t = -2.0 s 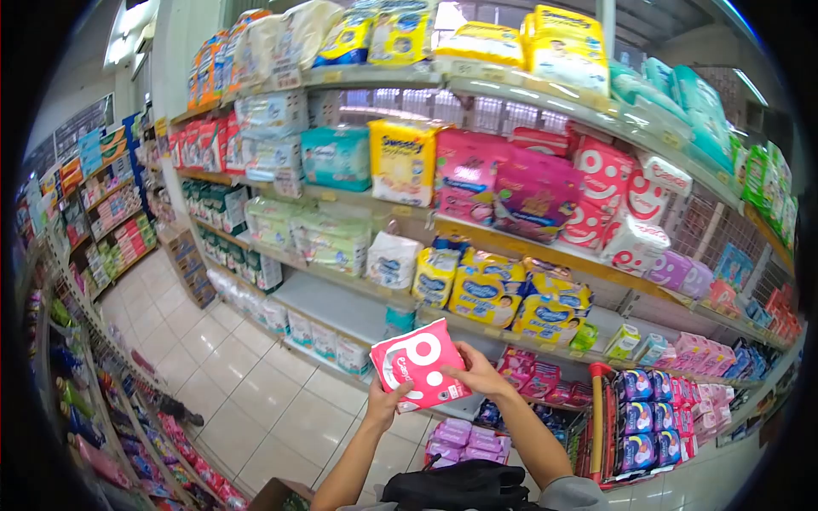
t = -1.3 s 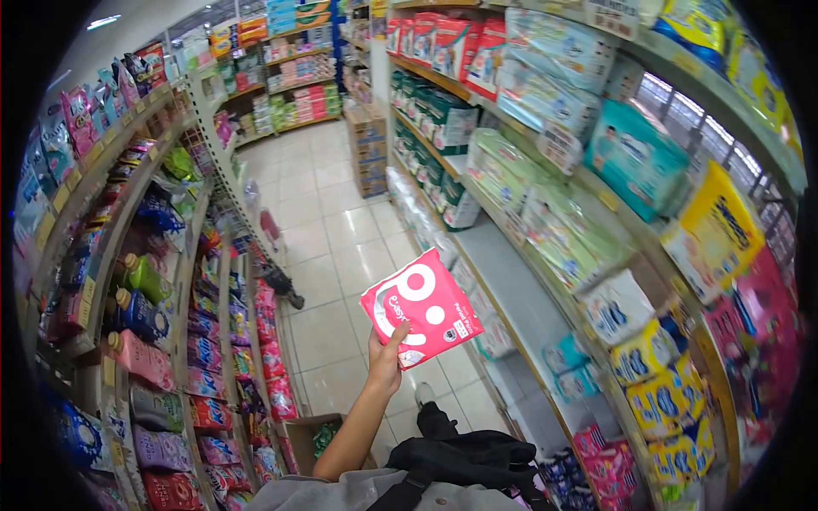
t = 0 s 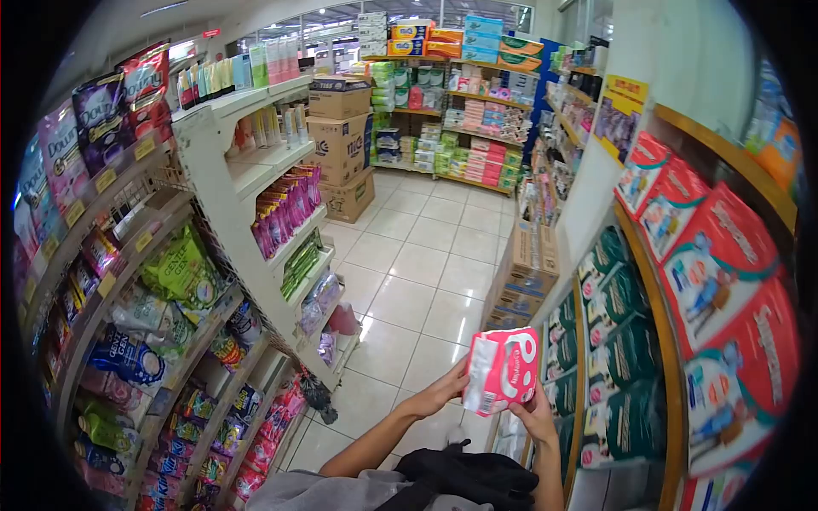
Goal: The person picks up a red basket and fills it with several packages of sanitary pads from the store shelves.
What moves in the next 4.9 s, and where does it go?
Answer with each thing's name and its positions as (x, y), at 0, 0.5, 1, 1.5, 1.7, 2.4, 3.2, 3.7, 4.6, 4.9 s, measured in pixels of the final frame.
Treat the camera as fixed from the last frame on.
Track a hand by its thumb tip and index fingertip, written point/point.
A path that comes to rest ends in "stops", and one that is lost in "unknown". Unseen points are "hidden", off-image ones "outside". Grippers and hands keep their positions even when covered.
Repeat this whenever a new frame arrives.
pink Easyday pad pack: (502, 370) (448, 240) (437, 182) (382, 160) (346, 158) (308, 206) (323, 167) (301, 153) (351, 152) (367, 159)
red plastic shopping basket: hidden (282, 192) (282, 192) (282, 192) (282, 192) (282, 192) (282, 193) (278, 182) (297, 177) (313, 164)
left hand: (474, 383)/(471, 350) (453, 243)/(424, 228) (437, 182)/(417, 178) (382, 158)/(366, 160) (344, 154)/(333, 162) (304, 201)/(298, 218) (320, 164)/(324, 164) (299, 147)/(303, 154) (358, 145)/(356, 157) (380, 153)/(371, 163)
right hand: (510, 404)/(523, 371) (471, 252)/(461, 239) (444, 192)/(444, 182) (394, 161)/(388, 157) (367, 152)/(364, 154) (321, 155)/(321, 159) (292, 187)/(297, 192) (275, 161)/(275, 161) (295, 149)/(300, 148) (314, 129)/(312, 128)

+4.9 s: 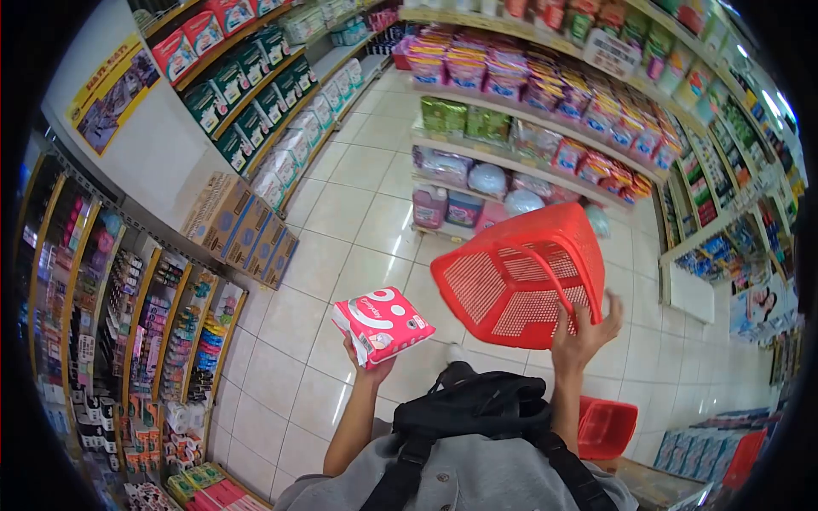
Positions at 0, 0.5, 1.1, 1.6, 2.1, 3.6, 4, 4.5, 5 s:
pink Easyday pad pack: (382, 326) (271, 219) (243, 127) (277, 63) (305, 31) outside outside outside outside
red plastic shopping basket: (521, 278) (379, 217) (293, 105) (324, 36) (351, 34) (414, 8) outside outside outside
left hand: (344, 335)/(372, 315) (257, 256)/(280, 238) (237, 152)/(255, 145) (267, 79)/(287, 71) (295, 43)/(312, 41) outside/(395, 0) (411, 0)/(406, 3) outside outside
right hand: (567, 306)/(577, 308) (386, 197)/(392, 202) (292, 84)/(297, 81) (307, 24)/(309, 18) (353, 8)/(359, 5) outside outside outside outside

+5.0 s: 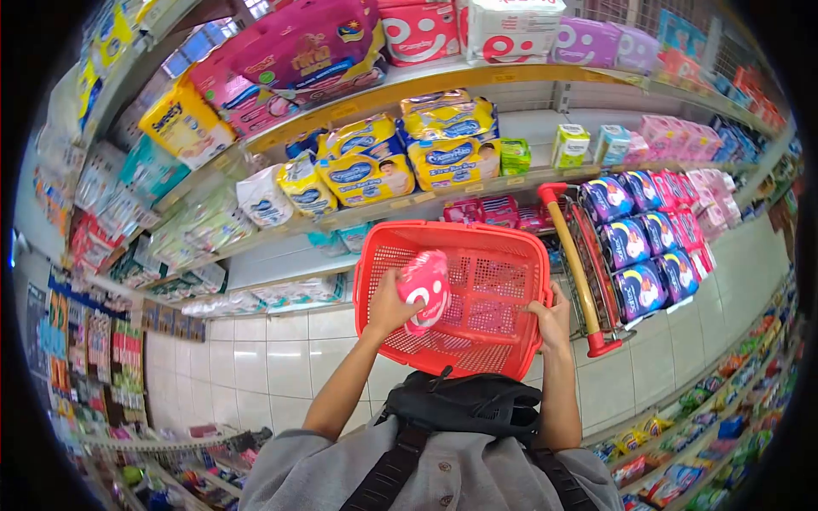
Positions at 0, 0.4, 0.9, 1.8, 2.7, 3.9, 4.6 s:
pink Easyday pad pack: (423, 290) (411, 282) (394, 274) stops
red plastic shopping basket: (452, 300) (449, 294) (451, 263) (437, 273) (406, 301) (381, 318) (340, 282)
pink Easyday pad pack: outside outside outside outside outside outside (443, 50)
left hand: (425, 304)/(405, 280) (419, 288)/(387, 256) (391, 271)/(355, 245) (403, 259)/(407, 273) (377, 283)/(388, 301) (336, 317)/(355, 329) (297, 286)/(316, 299)
right hand: (528, 305)/(535, 285) (525, 290)/(529, 270) (528, 262)/(533, 240) (491, 248)/(498, 249) (451, 54)/(452, 48) outside (451, 33)/outside

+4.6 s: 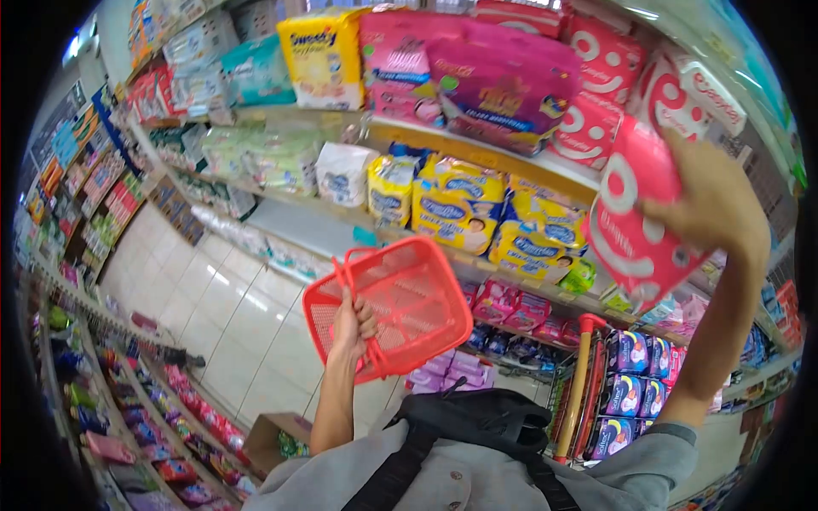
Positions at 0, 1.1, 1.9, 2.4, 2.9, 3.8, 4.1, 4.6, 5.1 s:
red plastic shopping basket: (387, 308) (385, 326) (360, 318) (382, 317) (366, 343) (362, 349) (361, 351) (366, 337) (381, 333)
pink Easyday pad pack: (643, 215) hidden (362, 333) (376, 338) (374, 385) stops
pink Easyday pad pack: (584, 130) (584, 130) (584, 130) (584, 130) (584, 130) (596, 129) (612, 138) (569, 276) (392, 349)
left hand: (344, 286)/(356, 310) (338, 296)/(351, 319) (384, 307)/(401, 335) (330, 316)/(349, 341) (316, 323)/(335, 340) unknown
right hand: (656, 205)/(671, 153) (387, 360)/(362, 350) (400, 380)/(386, 354) (379, 339)/(378, 309) (575, 157)/(575, 149) (587, 115)/(605, 105) (599, 101)/(616, 91) (573, 265)/(581, 207) (412, 334)/(401, 322)

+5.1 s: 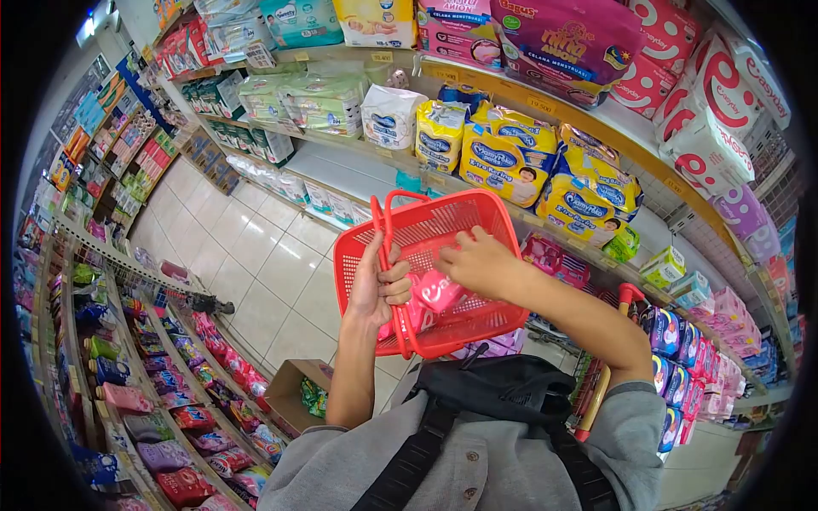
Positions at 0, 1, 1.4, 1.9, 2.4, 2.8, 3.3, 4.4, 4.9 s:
red plastic shopping basket: (428, 272) (416, 258) (421, 250) (434, 266) (410, 283) (401, 276) (397, 274) (430, 262) (442, 244)
pink Easyday pad pack: (440, 289) (432, 283) (434, 271) (530, 282) stops
pink Easyday pad pack: (661, 28) (661, 28) (661, 28) (661, 28) (661, 28) (663, 24) (661, 21) (758, 87) (547, 239)
left hand: (375, 233)/(393, 257) (393, 225)/(409, 255) (395, 223)/(409, 251) (380, 235)/(394, 259) (362, 249)/(379, 271) (340, 254)/(357, 272) (336, 251)/(355, 269) (382, 219)/(391, 244) (404, 204)/(411, 232)
right hand: (458, 278)/(447, 264) (432, 283)/(434, 255) (423, 266)/(438, 248) (490, 238)/(486, 221) (678, 47)/(672, 7) (657, 44)/outside (646, 14)/outside (731, 95)/(719, 35) (552, 283)/(523, 257)

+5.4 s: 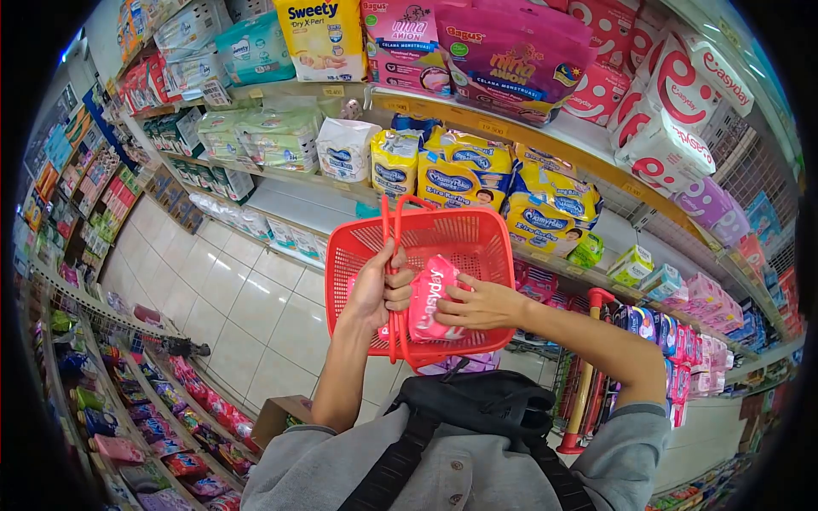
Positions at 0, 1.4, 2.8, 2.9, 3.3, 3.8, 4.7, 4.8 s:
red plastic shopping basket: (421, 281) (408, 282) (420, 293) (421, 292) (393, 311) (389, 311) (382, 311) (384, 307)
pink Easyday pad pack: (437, 300) (434, 300) (446, 300) (451, 301) (421, 312) stops
pink Easyday pad pack: (596, 93) (596, 93) (596, 93) (596, 93) (596, 93) (595, 86) (609, 94) (620, 105)
left hand: (388, 238)/(394, 266) (388, 275)/(398, 308) (391, 298)/(400, 325) (390, 297)/(400, 324) (371, 298)/(381, 321) unknown
right hand: (460, 320)/(442, 310) (436, 302)/(439, 280) (457, 291)/(458, 270) (469, 285)/(461, 265) (617, 79)/(622, 69) (591, 90)/(607, 71) (595, 63)/(614, 62) (604, 71)/(624, 70)

